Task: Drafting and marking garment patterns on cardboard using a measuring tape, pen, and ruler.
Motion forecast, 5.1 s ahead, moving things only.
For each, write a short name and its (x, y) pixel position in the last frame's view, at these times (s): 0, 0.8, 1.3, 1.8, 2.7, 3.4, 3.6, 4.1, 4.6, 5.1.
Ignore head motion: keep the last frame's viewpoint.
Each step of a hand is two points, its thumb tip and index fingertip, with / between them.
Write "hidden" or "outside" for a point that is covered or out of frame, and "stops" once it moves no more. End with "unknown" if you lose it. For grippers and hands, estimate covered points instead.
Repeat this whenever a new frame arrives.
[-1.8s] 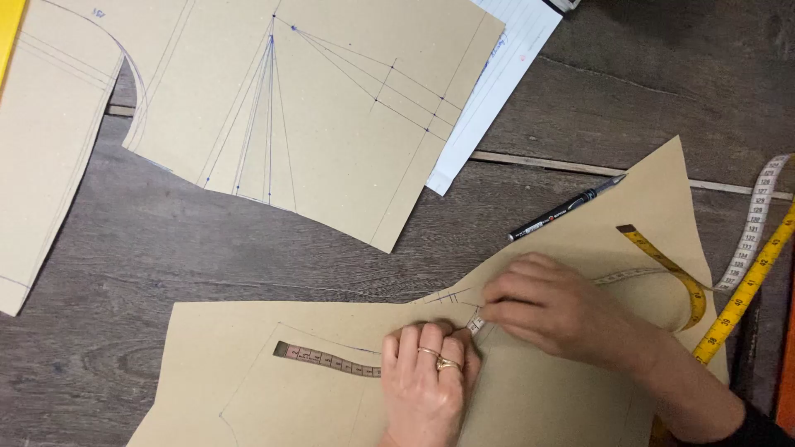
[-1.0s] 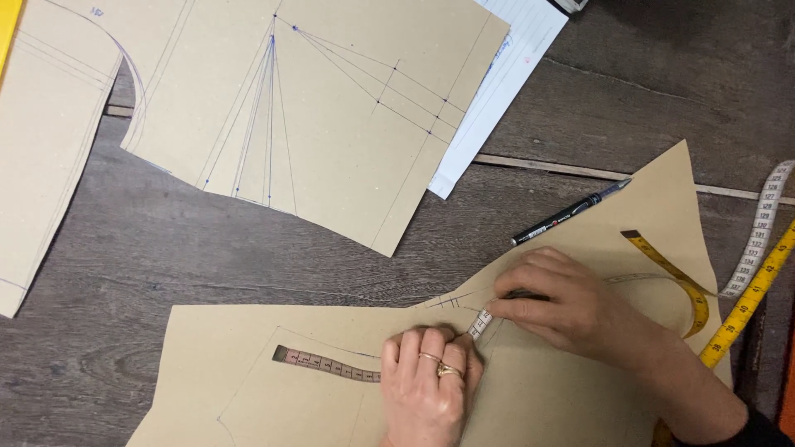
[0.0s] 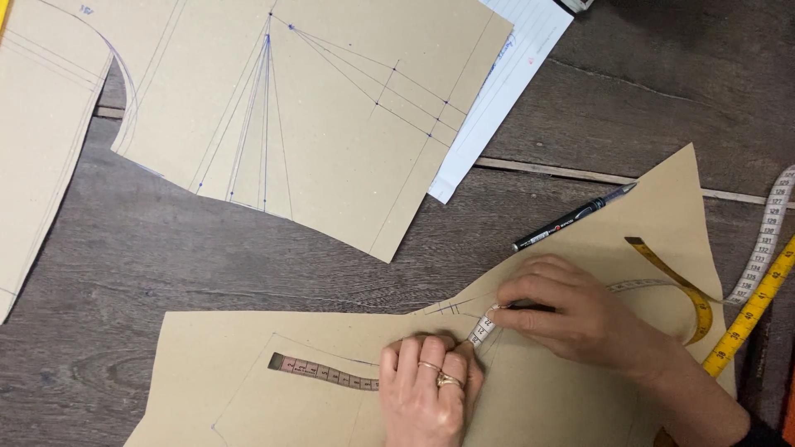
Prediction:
black pen: (574, 217) (574, 217) (574, 217) (574, 217) (574, 217) (574, 217) (567, 226) (563, 384) (517, 398) (490, 419)
yellow and white measuring tape: (638, 283) (638, 282) (638, 282) (638, 281) (636, 281) (668, 287) (568, 302) (659, 346) (661, 368) (666, 364)
left hand: (461, 338)/(457, 360) (463, 340)/(460, 356) (463, 339)/(459, 358) (463, 339)/(459, 355) (462, 337)/(458, 362) (463, 341)/(459, 356) (461, 344)/(457, 368) outside outside outside
right hand: (501, 318)/(500, 313) (502, 315)/(495, 313) (503, 316)/(496, 312) (503, 316)/(496, 313) (503, 315)/(495, 311) (526, 317)/(508, 307) (566, 242)/(542, 214) (557, 371)/(569, 368) (525, 369)/(525, 376) (468, 389)/(467, 379)

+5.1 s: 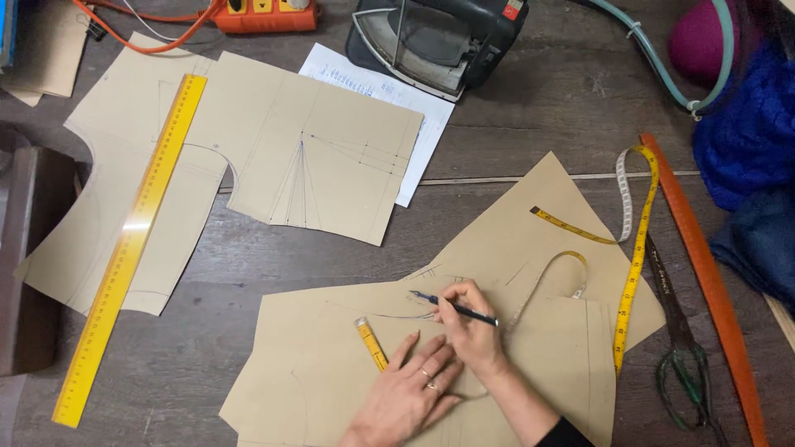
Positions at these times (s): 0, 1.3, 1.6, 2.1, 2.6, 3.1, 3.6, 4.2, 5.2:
black pen: (456, 308) (431, 313) (432, 311) (434, 310) (435, 309) (458, 275) (449, 216) (455, 229) (455, 229)
yellow and white measuring tape: (555, 258) (546, 265) (546, 266) (546, 266) (546, 266) (544, 262) (545, 261) (522, 264) (499, 257)
left hand: (461, 397)/(460, 359) (367, 334)/(371, 314) (366, 334)/(370, 314) (366, 333)/(370, 315) (366, 334)/(370, 315) (366, 331)/(370, 314) (348, 358)/(346, 334) (320, 329)/(328, 320) (314, 315)/(325, 300)
right hand: (443, 301)/(444, 301) (410, 309)/(406, 305) (413, 310)/(408, 305) (414, 311)/(410, 306) (416, 311)/(412, 306) (440, 249)/(435, 240) (456, 225)/(453, 198) (347, 329)/(345, 325) (354, 307)/(351, 310)

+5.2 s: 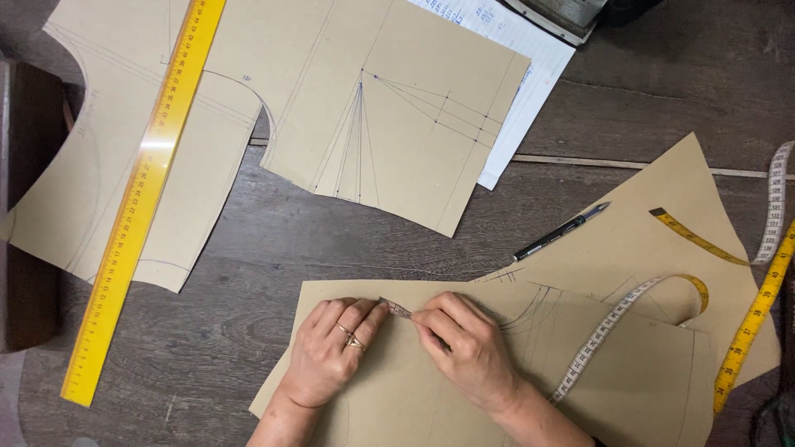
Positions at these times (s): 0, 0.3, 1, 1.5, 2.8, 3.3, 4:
left hand: (369, 322)/(384, 303) (371, 320)/(386, 299) (376, 305)/(387, 289) (377, 304)/(386, 292) (419, 315)/(418, 315) (421, 315)/(425, 311) (422, 314)/(428, 306)
right hand: (419, 316)/(417, 321) (421, 317)/(417, 321) (442, 317)/(439, 320) (442, 319)/(441, 324) (444, 322)/(444, 323) (441, 320)/(442, 320) (484, 326)/(483, 328)

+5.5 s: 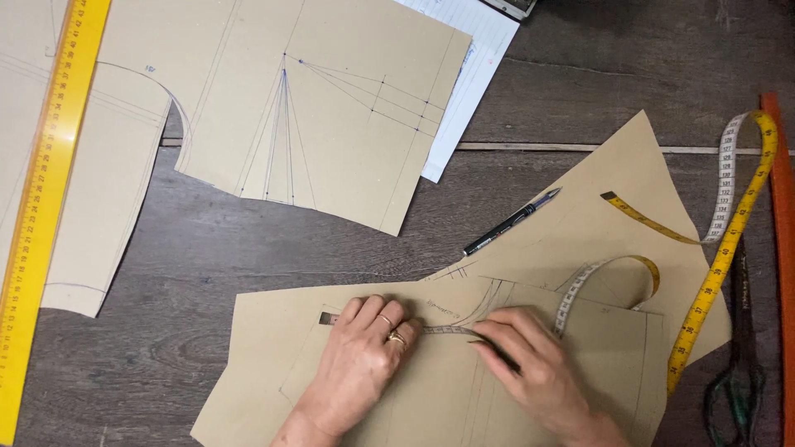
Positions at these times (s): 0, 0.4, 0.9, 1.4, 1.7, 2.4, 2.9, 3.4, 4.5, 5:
yellow and white measuring tape: (589, 268) (590, 265) (592, 263) (593, 264) (594, 262) (599, 256) (601, 252) (601, 251) stops
left hand: (412, 330)/(416, 322) (415, 333)/(419, 318) (414, 329)/(419, 316) (413, 331)/(418, 318) (438, 331)/(435, 325) (443, 329)/(441, 322) (444, 326)/(440, 322) (445, 323)/(442, 321) (464, 321)/(460, 318) (465, 322)/(461, 317)
right hand: (475, 343)/(477, 328) (457, 336)/(456, 336) (459, 327)/(460, 330) (463, 329)/(460, 333) (461, 328)/(459, 332) (486, 325)/(477, 322) (474, 321)/(473, 320) (476, 321)/(471, 320) (487, 317)/(483, 312) (495, 306)/(495, 306)

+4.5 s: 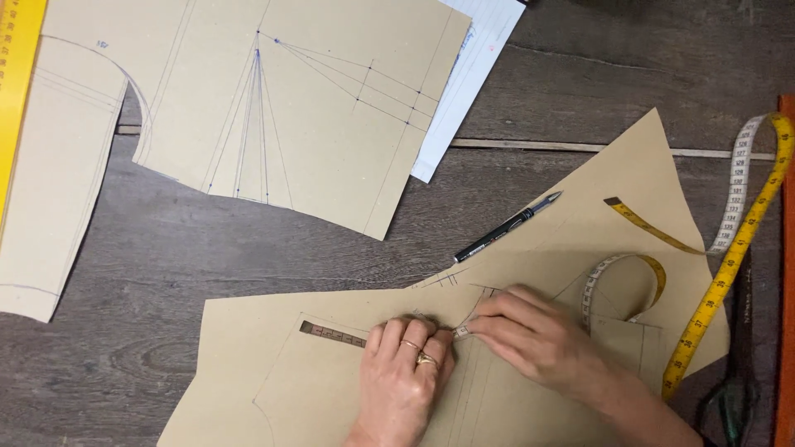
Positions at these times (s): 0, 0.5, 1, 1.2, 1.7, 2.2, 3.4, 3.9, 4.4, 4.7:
yellow and white measuring tape: (605, 263) (610, 263) (611, 261) (611, 260) (611, 260) (611, 259) (614, 256) (616, 255) (618, 254) (623, 252)
left hand: (451, 334)/(447, 330) (453, 334)/(449, 329) (447, 330)/(447, 333) (451, 331)/(447, 330) (458, 327)/(451, 334) (470, 318)/(466, 323) (472, 318)/(465, 322) (470, 318)/(467, 324) (483, 310)/(479, 315) (485, 310)/(480, 315)
right hand: (476, 330)/(472, 325) (485, 318)/(486, 319) (485, 318)/(480, 319) (486, 321)/(478, 318) (485, 320)/(478, 321) (485, 322)/(481, 319) (498, 306)/(487, 305) (498, 311)/(489, 307) (499, 309)/(493, 306) (515, 297)/(502, 291)

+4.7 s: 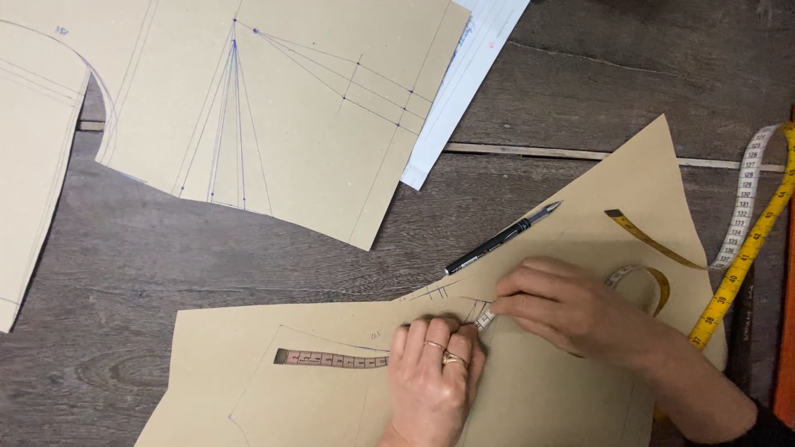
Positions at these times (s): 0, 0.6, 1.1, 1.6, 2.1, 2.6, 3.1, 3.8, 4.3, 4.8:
yellow and white measuring tape: (624, 271) (624, 270) (626, 268) (623, 267) (625, 268) (647, 289) (642, 309) (628, 376) (611, 369) (593, 354)
left hand: (475, 326)/(470, 332) (473, 325)/(468, 334) (472, 326)/(467, 337) (471, 325)/(464, 342) (475, 328)/(469, 335) (418, 402)/(423, 376) (395, 406)/(408, 387) (285, 375)/(310, 362) (244, 362)/(276, 335) (242, 365)/(271, 334)
right hand: (507, 313)/(493, 306) (506, 308)/(494, 305) (508, 308)/(495, 304) (507, 308)/(494, 305) (501, 300)/(502, 308) (508, 298)/(508, 311) (473, 379)/(459, 338) (347, 389)/(344, 394) (330, 357)/(326, 362) (333, 350)/(327, 355)

